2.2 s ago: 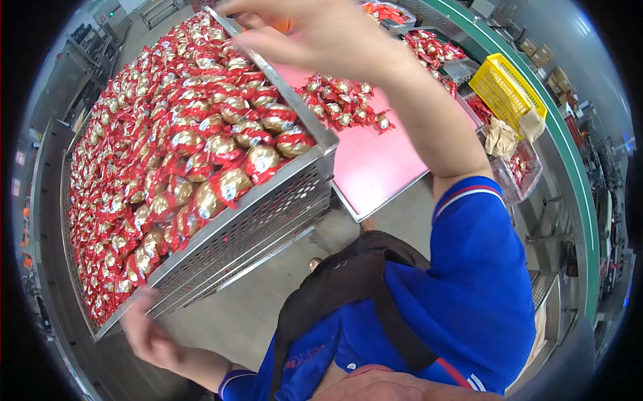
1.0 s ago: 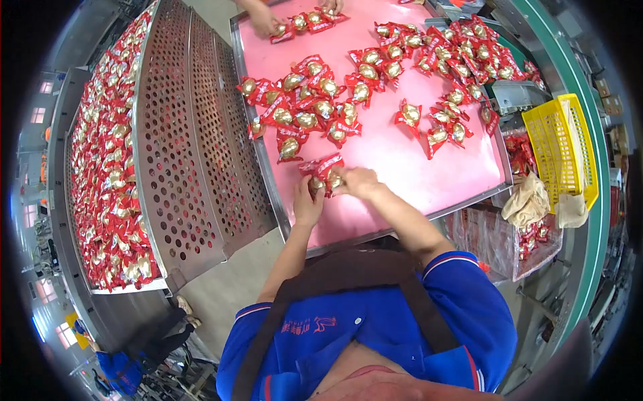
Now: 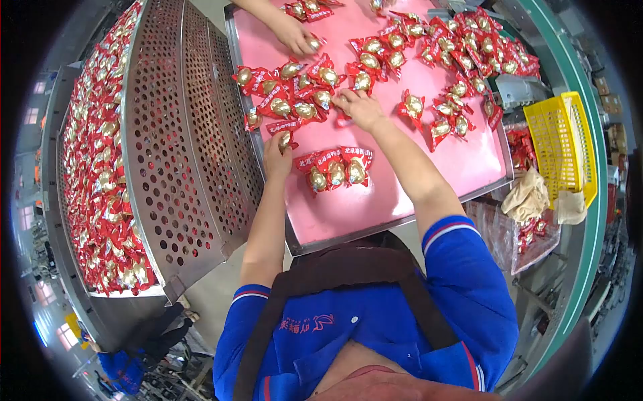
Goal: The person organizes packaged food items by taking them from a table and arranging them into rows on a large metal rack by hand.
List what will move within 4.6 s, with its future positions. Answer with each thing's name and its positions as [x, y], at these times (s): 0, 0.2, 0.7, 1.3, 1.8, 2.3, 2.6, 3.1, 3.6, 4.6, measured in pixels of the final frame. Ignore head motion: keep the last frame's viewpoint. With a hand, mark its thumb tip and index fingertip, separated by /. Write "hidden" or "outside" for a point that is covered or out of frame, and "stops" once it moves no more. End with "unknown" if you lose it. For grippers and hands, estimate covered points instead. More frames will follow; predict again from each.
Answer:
row of red and gold egg packets: hidden hidden [333, 170] [341, 169] [346, 173] [125, 283] [72, 316] [64, 235] [83, 222] hidden
red and gold egg packet: [284, 136] [278, 158] [300, 178] hidden hidden hidden hidden hidden hidden hidden
red and gold egg packet: [345, 106] [345, 113] [371, 156] hidden hidden hidden hidden hidden hidden hidden
red and gold egg packet: [412, 106] [412, 106] [410, 105] [383, 149] hidden hidden hidden hidden hidden hidden
left hand: [288, 148]/[284, 132] [287, 172]/[277, 157] [307, 192]/[296, 175] [331, 193]/[328, 164] [338, 187]/[337, 165] [160, 298]/[99, 315] [90, 323]/[63, 328] [71, 250]/[58, 240] [82, 230]/[87, 222] [104, 308]/[85, 284]
right hand: [349, 105]/[341, 97] [349, 116]/[358, 114] [403, 113]/[412, 104] [378, 152]/[374, 132] [361, 190]/[359, 157] [226, 301]/[128, 266] [97, 329]/[57, 325] [73, 253]/[56, 226] [76, 244]/[81, 217] [400, 80]/[402, 77]

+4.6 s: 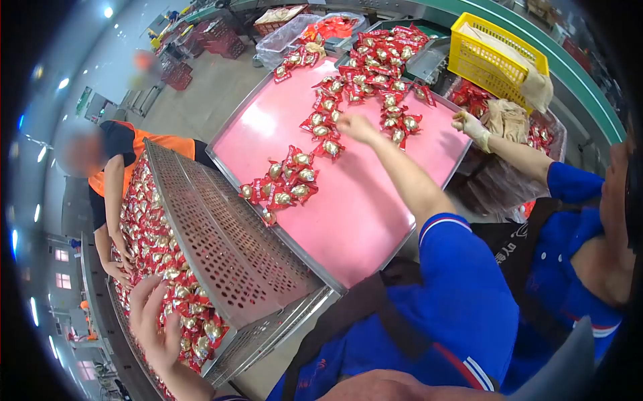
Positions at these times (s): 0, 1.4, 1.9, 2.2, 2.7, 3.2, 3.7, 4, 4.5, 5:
red and gold egg packet: hidden [341, 150] [345, 149] [344, 149] [345, 149] [352, 173] [365, 194] [367, 175] stops
left hand: [174, 311]/[161, 284] [233, 250]/[230, 235] [331, 331]/[335, 316] [333, 334]/[337, 319] [334, 350]/[340, 334] [340, 350]/[346, 333] [339, 344]/[343, 325] [342, 359]/[343, 331] [345, 363]/[350, 337] [285, 331]/[308, 322]
right hand: [336, 126]/[338, 124] [336, 154]/[342, 147] [339, 154]/[342, 147] [338, 153]/[343, 144] [338, 153]/[344, 145] [347, 177]/[357, 170] [360, 192]/[370, 189] [367, 177]/[374, 175] [359, 178]/[360, 177] [313, 188]/[309, 187]

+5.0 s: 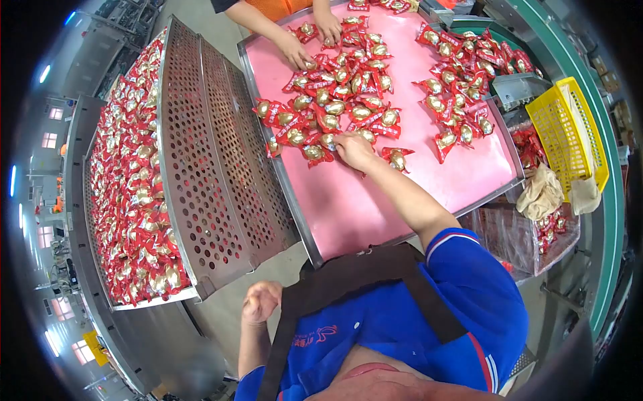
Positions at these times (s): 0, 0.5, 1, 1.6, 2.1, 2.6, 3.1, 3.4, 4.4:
red and gold egg packet: [330, 141] [340, 169] [352, 176] [332, 202] [318, 232] [318, 231] [350, 213] [356, 210] [355, 207]
left hand: [249, 302]/[275, 296] [323, 210]/[317, 193] [342, 195]/[338, 158] [318, 218]/[310, 185] [309, 255]/[305, 234] [308, 251]/[304, 231] [337, 232]/[337, 209] [342, 228]/[345, 205] [342, 227]/[343, 204]
right hand: [338, 145]/[334, 141] [335, 185]/[339, 165] [355, 198]/[359, 160] [332, 227]/[334, 194] [313, 254]/[317, 239] [324, 244]/[320, 255] [356, 227]/[349, 241] [360, 224]/[355, 232] [357, 224]/[355, 223]

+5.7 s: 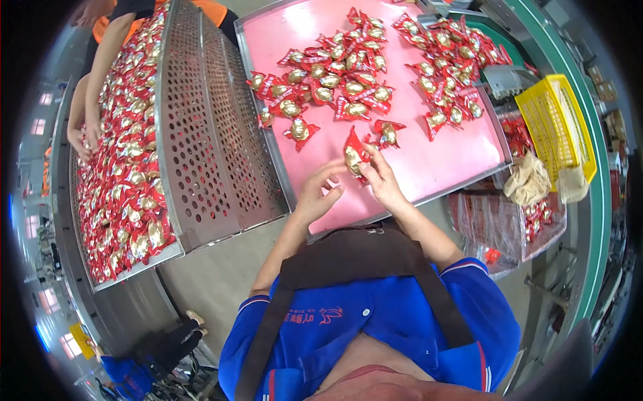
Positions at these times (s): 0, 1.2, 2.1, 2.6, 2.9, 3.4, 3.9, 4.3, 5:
row of red and gold egg packets: hidden hidden [367, 164] [367, 161] [363, 165] [359, 166] [133, 227] [57, 231] [88, 201]
red and gold egg packet: [388, 133] [411, 119] hidden hidden hidden hidden hidden hidden hidden
red and gold egg packet: [355, 157] [357, 171] hidden hidden hidden hidden hidden hidden hidden
red and gold egg packet: hidden [354, 109] [354, 109] [332, 132] [323, 183] hidden hidden hidden hidden
red and gold egg packet: hidden hidden [436, 119] [386, 109] [396, 148] hidden hidden hidden hidden
left hand: [339, 185]/[342, 164] [332, 187]/[327, 176] [353, 131]/[347, 116] [336, 139]/[330, 116] [337, 200]/[325, 173] [355, 185]/[349, 164] [138, 254]/[117, 234] [67, 235]/[51, 230] [92, 204]/[88, 189]
right hand: [359, 166]/[360, 149] [389, 144]/[388, 132] [387, 162]/[385, 148] [389, 113]/[393, 102] [393, 157]/[404, 141] [382, 179]/[369, 157] [211, 205]/[151, 178] [74, 227]/[54, 214] [86, 207]/[88, 180]

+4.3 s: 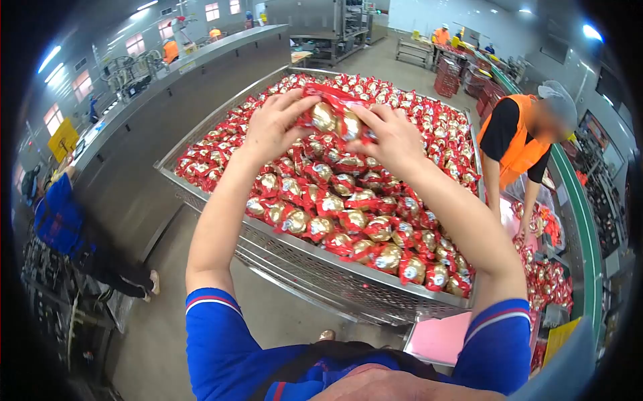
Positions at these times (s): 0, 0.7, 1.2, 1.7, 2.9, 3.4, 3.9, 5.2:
row of red and gold egg packets: [334, 117] [315, 142] hidden hidden hidden hidden hidden hidden
red and gold egg packet: hidden hidden hidden [510, 321] [487, 312] [487, 312] [487, 312] hidden
red and gold egg packet: hidden hidden hidden [517, 274] [488, 305] [482, 306] [482, 306] hidden
red and gold egg packet: hidden hidden hidden hidden [517, 317] [502, 316] [502, 316] hidden
red and gold egg packet: hidden hidden hidden hidden [519, 301] [520, 300] [501, 321] hidden
left hand: [308, 130]/[318, 98] [298, 143]/[301, 129] [286, 212]/[325, 173] [498, 323]/[497, 322] [481, 311]/[483, 300] [490, 292]/[493, 281] [494, 284]/[496, 279] [478, 333]/[487, 318]
right hand: [349, 151]/[352, 108] [316, 144]/[332, 131] [540, 235]/[548, 219] [512, 326]/[511, 319] [512, 318]/[517, 316] [521, 299]/[525, 301] [505, 323]/[506, 316] [489, 339]/[496, 322]

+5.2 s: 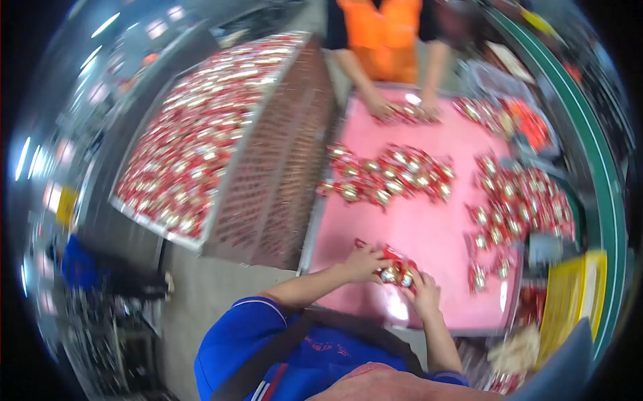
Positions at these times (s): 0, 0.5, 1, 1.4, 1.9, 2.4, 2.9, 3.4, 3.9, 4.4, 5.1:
row of red and gold egg packets: [392, 269] [158, 202] [134, 121] [163, 129] [165, 130] hidden hidden hidden hidden hidden hidden
red and gold egg packet: hidden hidden hidden hidden hidden hidden hidden [473, 281] [406, 240] stops
red and gold egg packet: hidden hidden hidden hidden hidden hidden hidden [385, 199] [395, 230] [396, 236] [396, 236]
red and gold egg packet: hidden hidden hidden hidden hidden hidden hidden [477, 241] [477, 241] [423, 249] [421, 246]
red and gold egg packet: hidden hidden hidden hidden hidden hidden hidden hidden [400, 188] [401, 186] [372, 232]
left hand: [377, 284]/[391, 262] [160, 224]/[138, 193] [136, 138]/[130, 117] [158, 136]/[166, 127] [162, 137]/[169, 127] [128, 137]/[131, 123] [226, 118]/[250, 88] [385, 199]/[384, 190] [389, 244]/[398, 238] [395, 201]/[405, 190] [372, 238]/[372, 225]
right hand: [402, 292]/[411, 268] [190, 223]/[168, 179] [140, 128]/[140, 108] [158, 133]/[175, 124] [159, 136]/[172, 121] [172, 120]/[179, 100] [502, 255]/[505, 253] [466, 285]/[476, 280] [411, 244]/[413, 238] [425, 245]/[433, 247] [447, 246]/[458, 234]

